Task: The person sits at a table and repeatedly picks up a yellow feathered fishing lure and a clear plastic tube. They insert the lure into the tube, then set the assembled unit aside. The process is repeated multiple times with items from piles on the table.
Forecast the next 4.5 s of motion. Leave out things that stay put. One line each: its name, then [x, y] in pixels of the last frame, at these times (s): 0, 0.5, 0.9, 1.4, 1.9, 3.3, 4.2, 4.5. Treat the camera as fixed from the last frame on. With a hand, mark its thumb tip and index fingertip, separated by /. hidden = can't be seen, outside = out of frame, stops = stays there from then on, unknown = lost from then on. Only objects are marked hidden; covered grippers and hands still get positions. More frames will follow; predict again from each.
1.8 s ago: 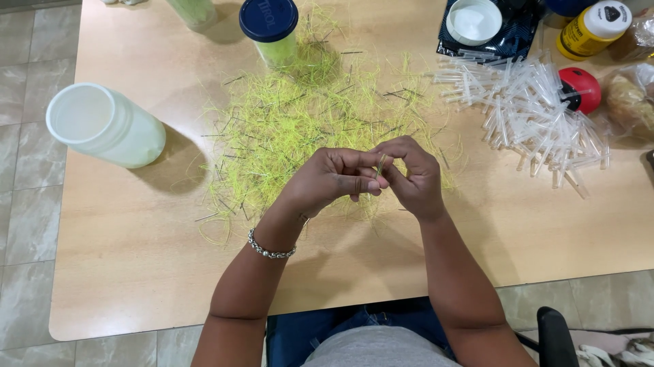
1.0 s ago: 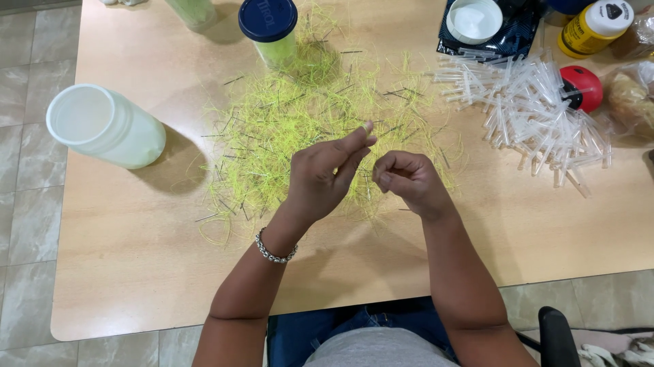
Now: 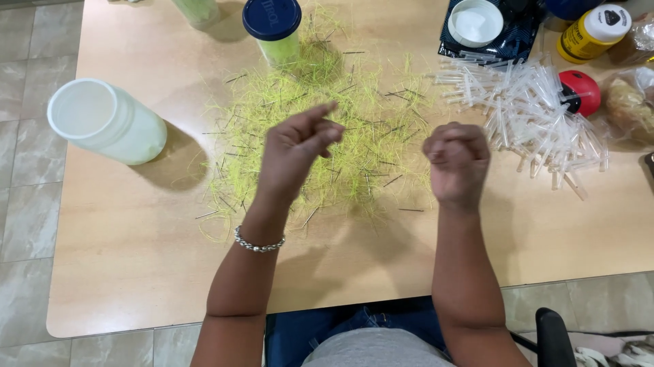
yellow thread lure with metal pin: [333, 110] [386, 155] [387, 172] [376, 151] [380, 139] [389, 166] [389, 147] [388, 146]
left hand: [335, 133]/[333, 104] [380, 175]/[383, 149] [384, 191]/[392, 169] [377, 167]/[379, 138] [370, 152]/[381, 137] [379, 186]/[388, 165] [377, 160]/[393, 149] [374, 159]/[393, 146]
right hand: [447, 143]/[452, 135] [393, 147]/[388, 136] [395, 146]/[387, 145] [380, 154]/[371, 156] [389, 179]/[383, 188] [388, 154]/[388, 151] [377, 157]/[382, 162] [381, 155]/[385, 160]

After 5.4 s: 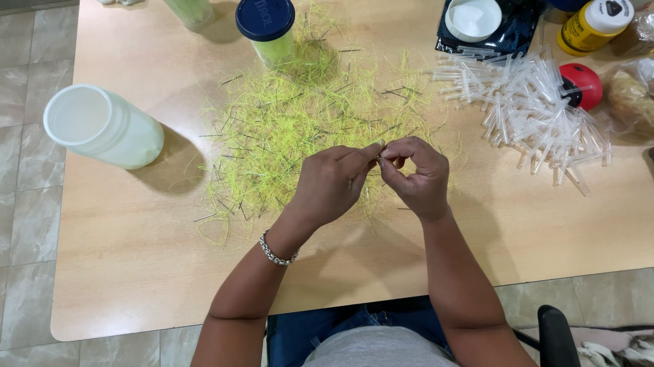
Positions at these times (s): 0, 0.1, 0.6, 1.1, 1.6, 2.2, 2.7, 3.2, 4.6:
yellow thread lure with metal pin: [380, 152] [379, 153] [373, 167] [371, 168] [369, 170] [374, 176] [369, 178] [367, 173] [377, 158]
left hand: [369, 161]/[380, 148] [370, 164]/[380, 147] [371, 178]/[376, 158] [371, 179]/[375, 159] [367, 177]/[372, 156] [366, 184]/[367, 152] [364, 186]/[370, 150] [360, 178]/[368, 139] [366, 162]/[367, 159]
right hand: [378, 157]/[386, 156] [377, 157]/[384, 157] [377, 162]/[378, 170] [377, 161]/[374, 171] [372, 170]/[370, 152] [369, 187]/[367, 168] [368, 185]/[370, 171] [368, 171]/[368, 170] [388, 151]/[385, 154]

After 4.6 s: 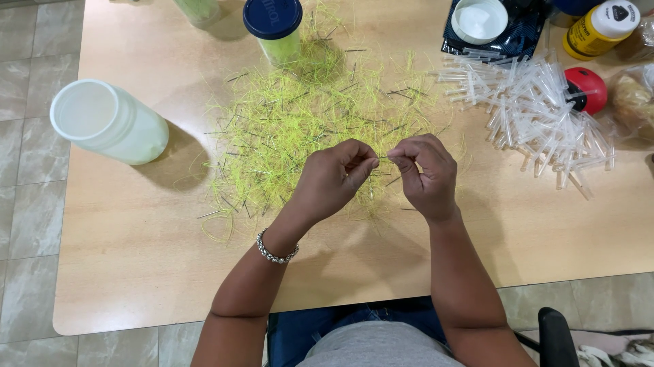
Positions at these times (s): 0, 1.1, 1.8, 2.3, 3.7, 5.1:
yellow thread lure with metal pin: [383, 157] [367, 163] [393, 183] [540, 183] [556, 179] [369, 165]
clear plastic tube: hidden hidden hidden hidden [521, 118] [370, 179]
left hand: [372, 161]/[372, 158] [365, 161]/[370, 163] [394, 188]/[395, 186] [495, 184]/[495, 173] [503, 137]/[521, 121] [363, 168]/[365, 158]
right hand: [394, 150]/[391, 153] [369, 166]/[365, 152] [394, 185]/[397, 183] [543, 184]/[537, 187] [554, 182]/[554, 179] [375, 157]/[372, 156]

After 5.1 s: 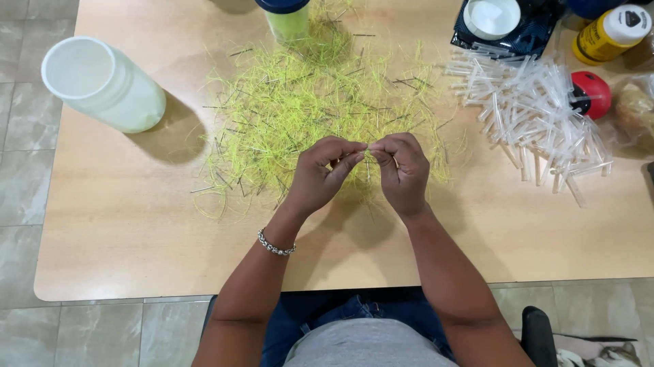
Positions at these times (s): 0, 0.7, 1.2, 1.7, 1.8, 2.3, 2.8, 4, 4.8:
yellow thread lure with metal pin: [368, 152] [366, 155] [362, 153] [362, 159] [361, 159] [366, 158] [366, 162] [364, 176] [367, 178]
clear plastic tube: [368, 167] [368, 170] [367, 170] [368, 175] [367, 175] [368, 172] [367, 172] [366, 182] [368, 180]
left hand: [361, 155]/[364, 145] [362, 156]/[363, 146] [357, 156]/[359, 145] [357, 162]/[361, 146] [357, 163]/[363, 148] [357, 160]/[357, 143] [361, 161]/[362, 145] [359, 177]/[361, 178] [365, 171]/[367, 169]
right hand: [375, 145]/[372, 144] [370, 149]/[369, 151] [368, 151]/[367, 150] [362, 161]/[362, 154] [361, 165]/[361, 155] [374, 153]/[374, 145] [371, 156]/[373, 156] [362, 177]/[367, 169] [368, 167]/[371, 162]

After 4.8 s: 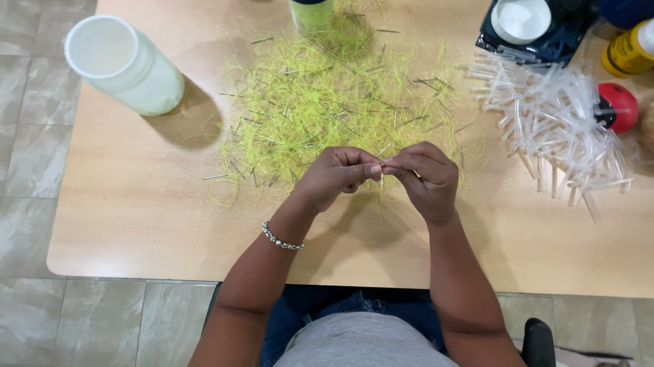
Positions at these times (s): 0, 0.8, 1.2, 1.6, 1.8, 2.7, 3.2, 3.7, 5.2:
yellow thread lure with metal pin: [382, 176] [359, 164] [105, 25] hidden hidden hidden hidden hidden hidden
clear plastic tube: [382, 178] [359, 167] [107, 27] hidden hidden hidden hidden hidden hidden
yellow thread lure with metal pin: hidden hidden hidden hidden hidden [379, 120] [402, 121] [479, 121] hidden
left hand: [380, 169]/[382, 166] [349, 165]/[358, 156] [94, 36]/[103, 13] [115, 45]/[118, 32] [254, 83]/[260, 80] [367, 118]/[374, 111] [352, 119]/[359, 113] [285, 76]/[288, 71] [345, 115]/[340, 119]
right hand: [384, 165]/[387, 160] [385, 177]/[381, 152] [394, 160]/[385, 151] [404, 150]/[397, 140] [393, 151]/[384, 144] [387, 129]/[383, 122] [425, 119]/[417, 122] [503, 120]/[492, 123] unknown

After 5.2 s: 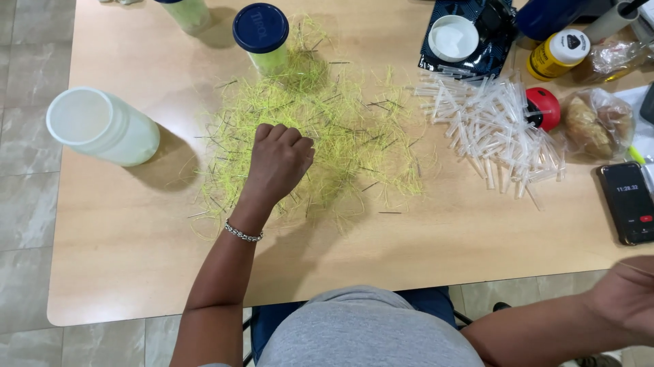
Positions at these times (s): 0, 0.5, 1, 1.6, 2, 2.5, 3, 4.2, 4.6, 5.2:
yellow thread lure with metal pin: hidden hidden hidden [410, 214] [414, 213] [411, 208] [402, 192] [321, 101] [315, 108] [394, 181]
left hand: [308, 146]/[304, 150] [290, 150]/[289, 141] [298, 154]/[282, 129] [414, 228]/[422, 204] [399, 218]/[403, 215] [399, 223]/[407, 216] [386, 194]/[397, 176] [312, 110]/[322, 105] [311, 119]/[314, 101] [382, 203]/[392, 185]

